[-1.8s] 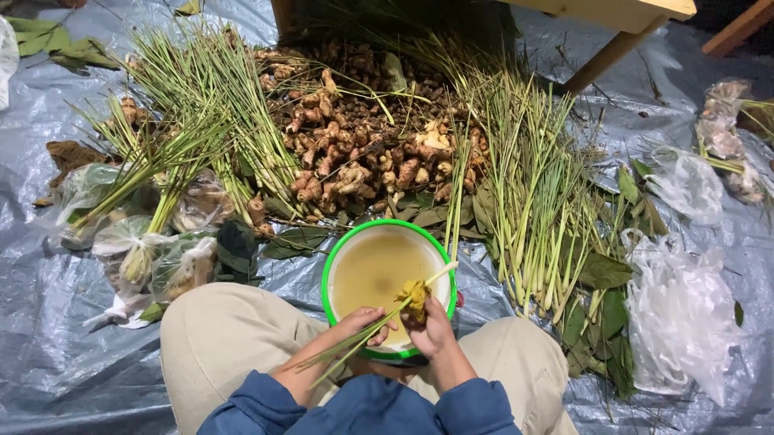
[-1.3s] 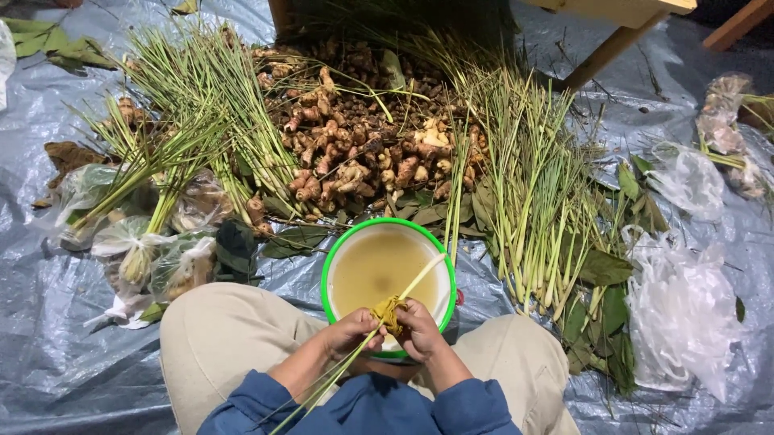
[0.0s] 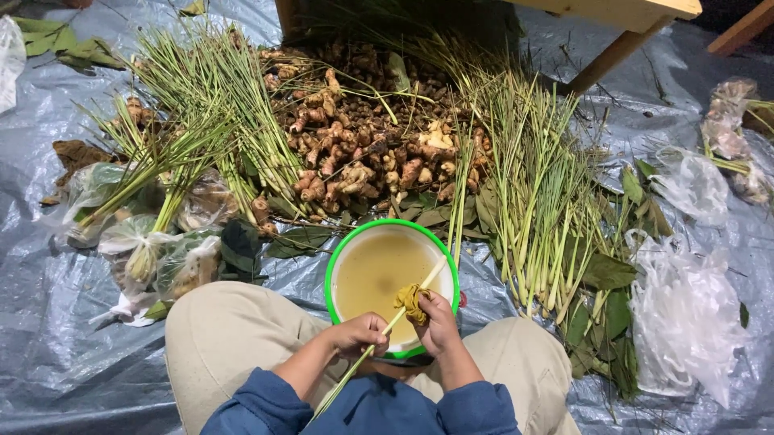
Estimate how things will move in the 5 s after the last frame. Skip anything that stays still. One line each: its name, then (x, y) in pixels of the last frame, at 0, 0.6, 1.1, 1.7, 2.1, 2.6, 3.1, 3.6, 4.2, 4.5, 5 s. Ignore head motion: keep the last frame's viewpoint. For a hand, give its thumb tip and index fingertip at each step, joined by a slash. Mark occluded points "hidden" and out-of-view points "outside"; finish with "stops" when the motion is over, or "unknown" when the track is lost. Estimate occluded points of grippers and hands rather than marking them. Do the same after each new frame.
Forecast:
yellow cloth: (411, 302) (423, 298) (434, 294) (443, 290) (447, 286) (408, 300) (393, 309) (413, 300) (439, 292) (432, 291) (406, 304)
left hand: (384, 342)/(377, 344) (385, 345)/(374, 347) (385, 350)/(375, 351) (386, 353)/(376, 353) (389, 343)/(381, 350) (387, 329)/(377, 333) (385, 320)/(382, 324) (393, 338)/(379, 338) (393, 353)/(372, 346) (392, 335)/(392, 347) (389, 318)/(394, 329)
right hand: (420, 295)/(412, 292) (433, 292)/(425, 284) (446, 288)/(437, 283) (458, 283)/(448, 280) (460, 282)/(448, 278) (418, 293)/(408, 289) (399, 303)/(394, 305) (420, 288)/(416, 292) (452, 282)/(443, 279) (442, 282)/(435, 281) (412, 295)/(408, 296)

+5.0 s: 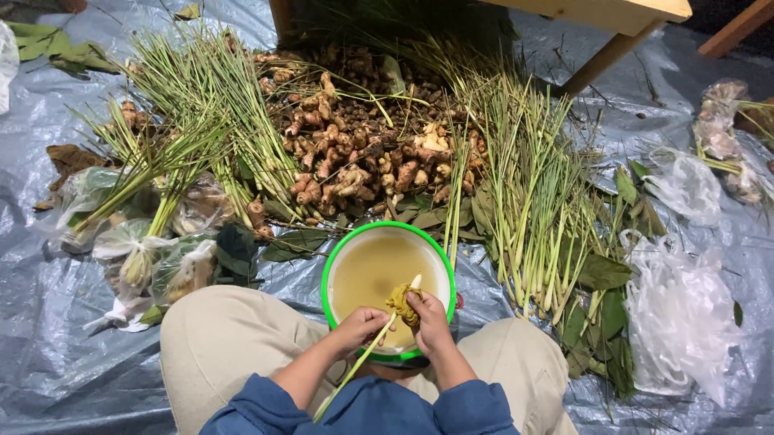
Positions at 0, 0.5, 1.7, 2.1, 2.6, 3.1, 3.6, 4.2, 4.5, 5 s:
yellow cloth: (404, 304) (421, 296) (395, 308) (406, 305) (415, 302) (423, 299) (425, 294) (426, 290) (396, 308) (398, 311)
left hand: (387, 319)/(392, 329) (395, 327)/(391, 334) (382, 320)/(391, 323) (388, 328)/(398, 330) (389, 332)/(397, 338) (391, 334)/(397, 342) (386, 328)/(388, 337) (389, 331)/(395, 340) (385, 321)/(387, 332) (388, 323)/(391, 334)
right hand: (410, 296)/(406, 297) (429, 286)/(425, 288) (399, 305)/(394, 303) (413, 297)/(407, 295) (423, 291)/(413, 287) (431, 287)/(422, 284) (435, 284)/(422, 281) (437, 283)/(428, 280) (403, 301)/(398, 299) (402, 304)/(396, 300)

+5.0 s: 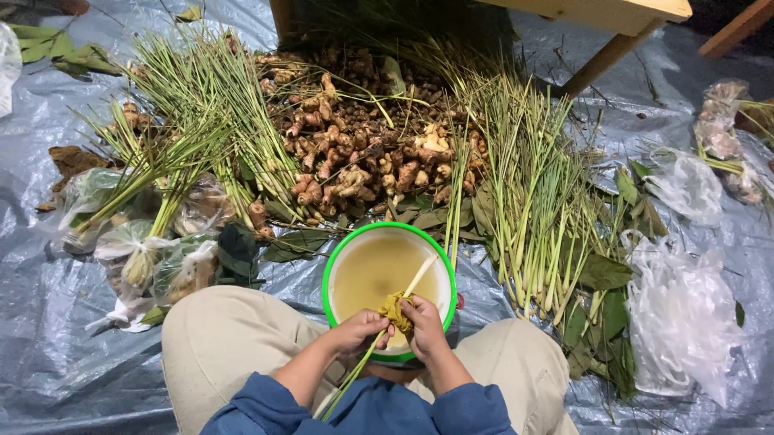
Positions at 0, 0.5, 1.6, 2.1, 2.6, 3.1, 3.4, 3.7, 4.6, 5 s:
yellow cloth: (398, 311) (413, 303) (441, 291) (451, 289) (413, 299) (393, 312) (391, 312) (392, 314) (411, 306) (422, 302)
left hand: (388, 323)/(391, 334) (392, 329)/(392, 343) (397, 340)/(393, 355) (394, 340)/(388, 354) (390, 330)/(383, 342) (384, 315)/(377, 330) (382, 315)/(381, 330) (385, 320)/(386, 332) (392, 330)/(389, 345) (395, 335)/(390, 351)
right hand: (402, 304)/(396, 300) (421, 294)/(415, 292) (455, 281)/(446, 278) (459, 283)/(452, 276) (425, 289)/(414, 288) (399, 305)/(394, 306) (392, 311)/(389, 308) (393, 309)/(390, 307) (418, 298)/(412, 291) (429, 294)/(423, 288)

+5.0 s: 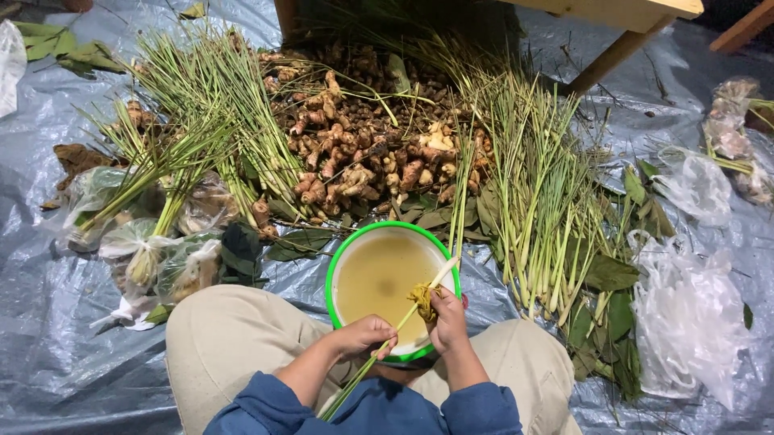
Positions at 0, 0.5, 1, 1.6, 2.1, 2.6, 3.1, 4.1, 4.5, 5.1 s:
lemongrass stalk: (391, 338) (391, 343) (391, 347) (392, 349) (394, 350) (392, 354) (390, 360) (383, 335) stops
yellow cloth: (423, 301) (432, 297) (442, 295) (453, 291) (460, 292) (461, 290) (447, 287) (401, 309) (396, 313) (399, 316)
left hand: (395, 334)/(391, 349) (397, 338)/(392, 352) (399, 343)/(390, 359) (399, 349)/(393, 361) (399, 351)/(395, 364) (401, 348)/(391, 366) (399, 349)/(389, 365) (389, 325)/(379, 337) (385, 320)/(388, 330) (391, 324)/(393, 336)
right hand: (430, 292)/(423, 287) (442, 290)/(436, 281) (454, 286)/(445, 282) (465, 283)/(456, 277) (472, 281)/(461, 274) (472, 281)/(463, 275) (459, 281)/(449, 274) (406, 301)/(400, 300) (395, 307)/(395, 308) (398, 310)/(396, 311)

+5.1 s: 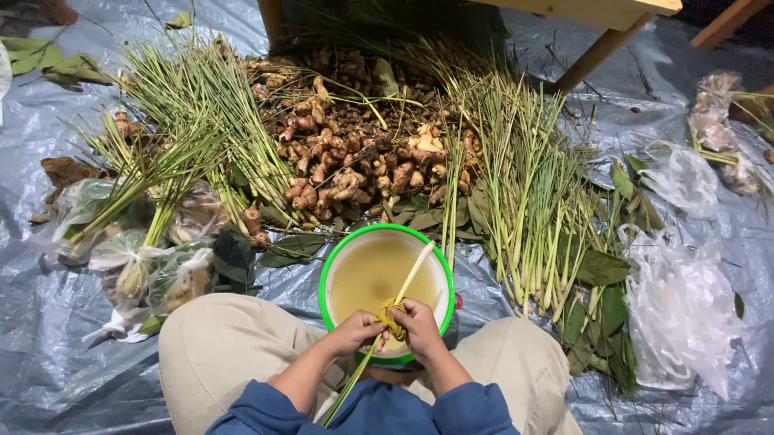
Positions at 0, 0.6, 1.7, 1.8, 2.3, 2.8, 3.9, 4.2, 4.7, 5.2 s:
lemongrass stalk: (380, 335) (383, 338) (387, 346) (388, 345) (387, 350) (385, 352) (376, 337) stops
yellow cloth: (393, 318) (403, 312) (432, 297) (435, 297) (444, 293) (445, 290) (394, 314) (390, 319) (397, 317) (409, 310)
left hand: (385, 326)/(387, 338) (389, 332)/(390, 345) (393, 342)/(389, 358) (393, 342)/(389, 358) (394, 346)/(389, 362) (389, 345)/(390, 359) (380, 322)/(385, 335) (379, 323)/(379, 335) (387, 326)/(384, 340) (387, 328)/(386, 344)
right hand: (392, 312)/(390, 313) (405, 302)/(403, 304) (442, 288)/(435, 286) (445, 286)/(438, 284) (456, 283)/(448, 280) (461, 280)/(448, 278) (399, 304)/(391, 299) (389, 314)/(387, 313) (400, 307)/(397, 308) (414, 298)/(410, 300)

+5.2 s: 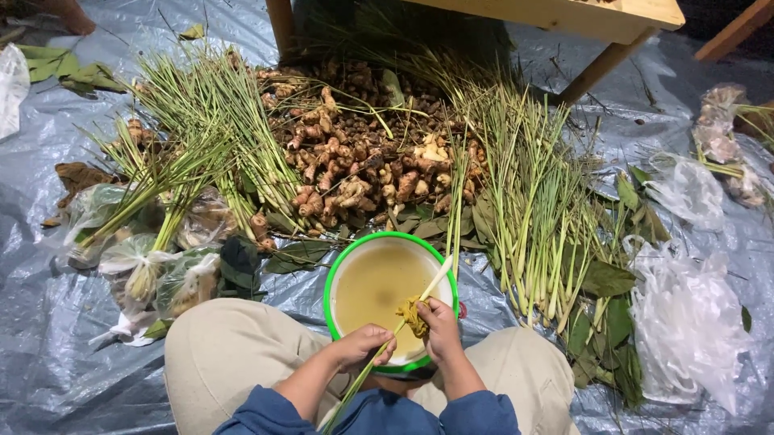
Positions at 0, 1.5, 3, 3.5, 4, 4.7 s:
lemongrass stalk: (386, 344) (388, 352) (390, 359) (386, 363) (385, 346) (379, 341)
yellow cloth: (414, 317) (438, 304) (458, 298) (449, 295) (415, 307) (397, 323)
left hand: (392, 334)/(390, 350) (395, 345)/(389, 362) (397, 351)/(387, 368) (394, 348)/(383, 363) (390, 339)/(380, 351) (385, 327)/(378, 344)
right hand: (418, 305)/(414, 306) (448, 292)/(440, 290) (472, 286)/(460, 283) (459, 287)/(449, 282) (425, 300)/(414, 296) (401, 313)/(400, 315)

